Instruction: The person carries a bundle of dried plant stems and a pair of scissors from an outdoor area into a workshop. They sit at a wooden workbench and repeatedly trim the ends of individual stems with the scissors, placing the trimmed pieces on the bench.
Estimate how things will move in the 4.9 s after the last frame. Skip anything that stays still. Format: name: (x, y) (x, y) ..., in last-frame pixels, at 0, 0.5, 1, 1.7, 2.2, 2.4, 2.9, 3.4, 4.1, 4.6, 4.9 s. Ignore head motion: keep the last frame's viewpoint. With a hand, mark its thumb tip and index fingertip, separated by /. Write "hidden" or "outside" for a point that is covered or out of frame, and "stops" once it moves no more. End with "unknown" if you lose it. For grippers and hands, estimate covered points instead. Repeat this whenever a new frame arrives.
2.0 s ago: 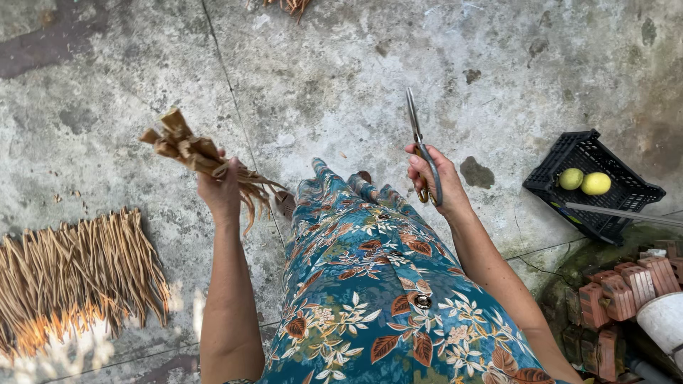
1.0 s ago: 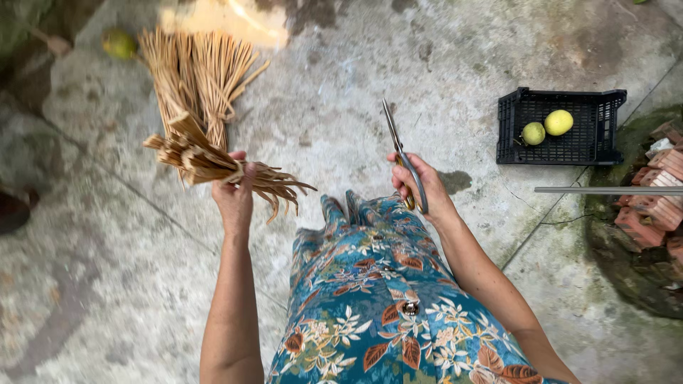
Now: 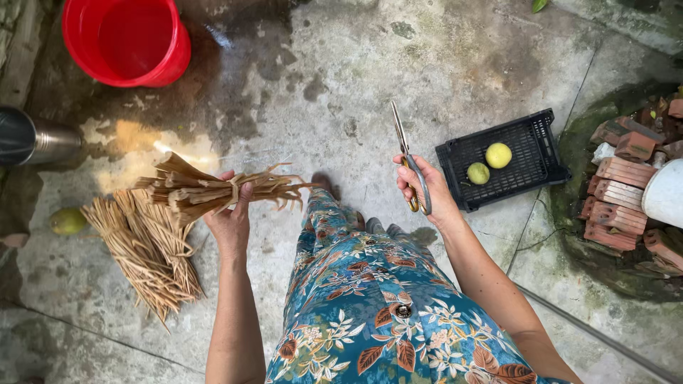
metal scissors: (408, 159) (415, 23) outside outside outside outside outside outside outside outside outside
long golden bundle of dried stems: (222, 192) (221, 24) outside outside outside outside outside outside outside outside outside
left hand: (248, 185)/(233, 175) (241, 22)/(227, 10) outside outside outside outside outside outside outside outside outside
right hand: (400, 169)/(395, 162) (407, 32)/(403, 30) outside outside outside outside outside outside outside outside outside

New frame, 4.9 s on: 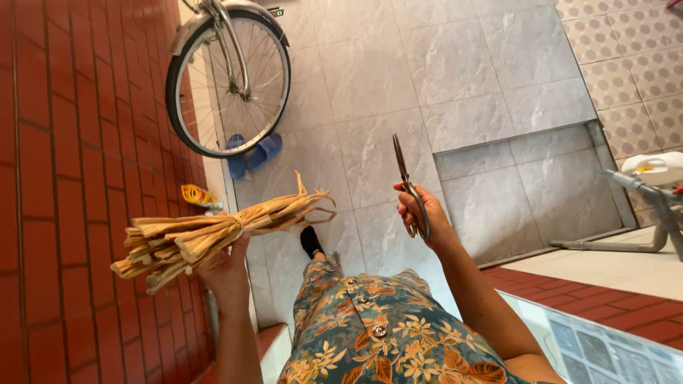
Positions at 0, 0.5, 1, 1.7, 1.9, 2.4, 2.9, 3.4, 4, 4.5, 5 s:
metal scissors: (409, 187) (374, 93) outside outside outside outside outside outside outside outside outside
long golden bundle of dried stems: (224, 227) (231, 80) outside outside outside outside outside outside outside outside outside
left hand: (246, 232)/(219, 218) (249, 89)/(238, 73) outside outside outside outside outside outside outside outside outside
right hand: (402, 194)/(396, 188) (367, 98)/(364, 97) outside outside outside outside outside outside outside outside outside

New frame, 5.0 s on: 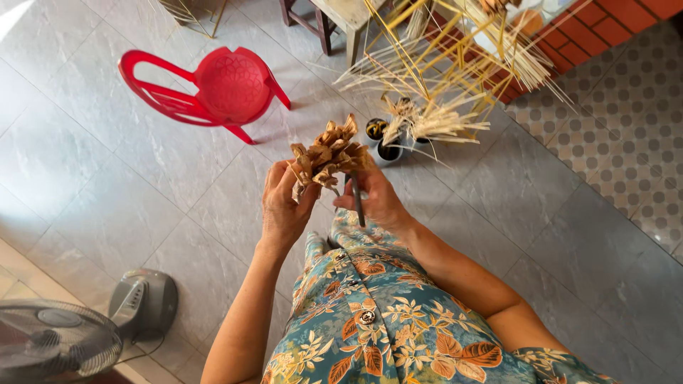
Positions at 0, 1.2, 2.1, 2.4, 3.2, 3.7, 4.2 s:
metal scissors: (355, 192) outside (518, 25) (537, 25) (505, 4) outside outside
long golden bundle of dried stems: (329, 158) outside outside outside outside outside outside
left hand: (314, 185)/(308, 166) outside outside outside outside outside outside
right hand: (335, 206)/(341, 155) outside outside/(514, 31) outside/(539, 31) outside/(505, 14) outside outside

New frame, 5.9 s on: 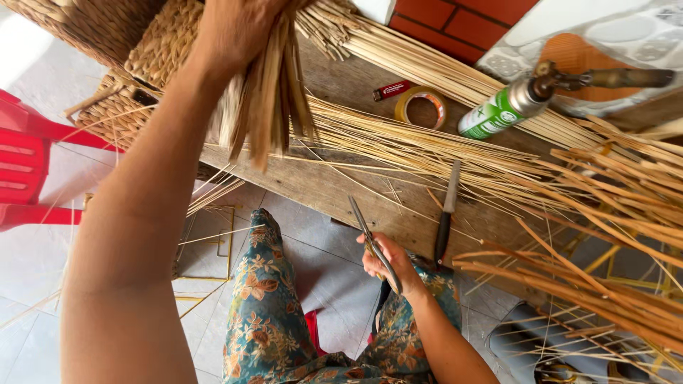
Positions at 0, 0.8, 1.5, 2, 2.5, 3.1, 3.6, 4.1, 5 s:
metal scissors: (374, 244) (395, 352) (436, 339) (437, 354) (380, 371) (391, 375) (395, 379) (378, 371) (434, 375)
short pale bundle of dried stems: hidden (263, 366) outside outside outside outside outside outside outside
right hand: (367, 261)/(360, 240) (365, 371)/(384, 317) (393, 361)/(416, 322) outside/(417, 359) outside/(373, 364) outside/(380, 370) outside/(384, 375) outside/(371, 371) outside/(423, 362)

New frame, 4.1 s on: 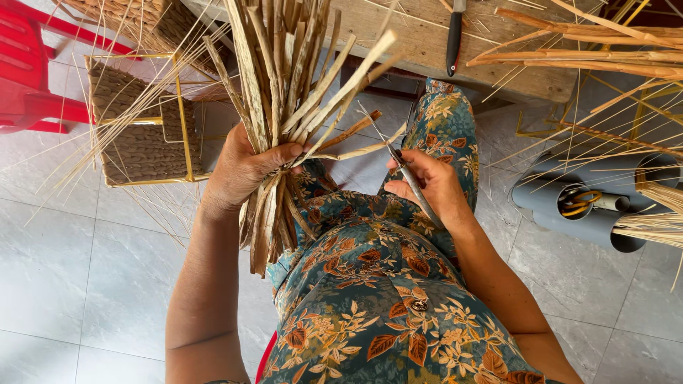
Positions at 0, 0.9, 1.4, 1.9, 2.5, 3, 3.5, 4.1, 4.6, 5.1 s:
metal scissors: (398, 160) (452, 131) (478, 123) (455, 116) (352, 113) (384, 90) (360, 111) (375, 115) (419, 93) (408, 120)
short pale bundle of dried stems: (275, 128) (282, 143) (280, 139) (286, 110) (338, 121) (349, 122) (350, 122) (352, 118) (352, 116) (340, 114)
thin fiber tie strip: hidden hidden hidden hidden (337, 134) (348, 120) (347, 122) (350, 118) (354, 112) (340, 115)
left hand: (300, 149)/(297, 130) (298, 177)/(304, 154) (302, 159)/(302, 132) (275, 83)/(295, 74) (327, 101)/(339, 85) (374, 151)/(367, 114) (368, 159)/(364, 112) (369, 150)/(360, 103) (374, 141)/(369, 100) (350, 143)/(358, 114)
right hand: (388, 188)/(392, 163) (431, 163)/(440, 126) (447, 151)/(456, 125) (413, 147)/(432, 114) (350, 132)/(358, 99) (366, 110)/(379, 79) (370, 127)/(372, 98) (367, 123)/(381, 100) (383, 118)/(393, 102) (394, 128)/(396, 99)

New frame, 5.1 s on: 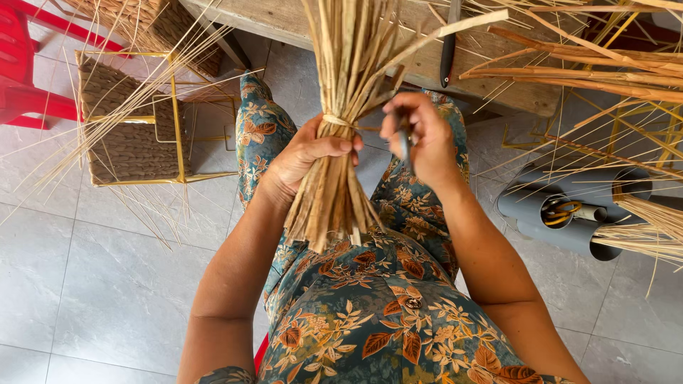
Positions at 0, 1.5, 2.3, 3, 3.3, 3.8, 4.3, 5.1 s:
metal scissors: (404, 128) (410, 142) (389, 138) (402, 137) (512, 77) (512, 82) (424, 160) (434, 151)
short pale bundle of dried stems: (339, 119) outside outside stops
thin fiber tie strip: (339, 121) (380, 144) (373, 142) (352, 131) hidden hidden hidden hidden
single pale dried stem: hidden hidden hidden hidden (400, 89) (413, 145) (395, 168) (406, 180)
left hand: (348, 149)/(355, 121) outside outside unknown
right hand: (390, 135)/(393, 107) (387, 151)/(394, 137) (373, 148)/(380, 133) (385, 146)/(391, 128) (448, 109)/(483, 74) (450, 101)/(483, 76) (396, 183)/(416, 138) (408, 174)/(415, 154)

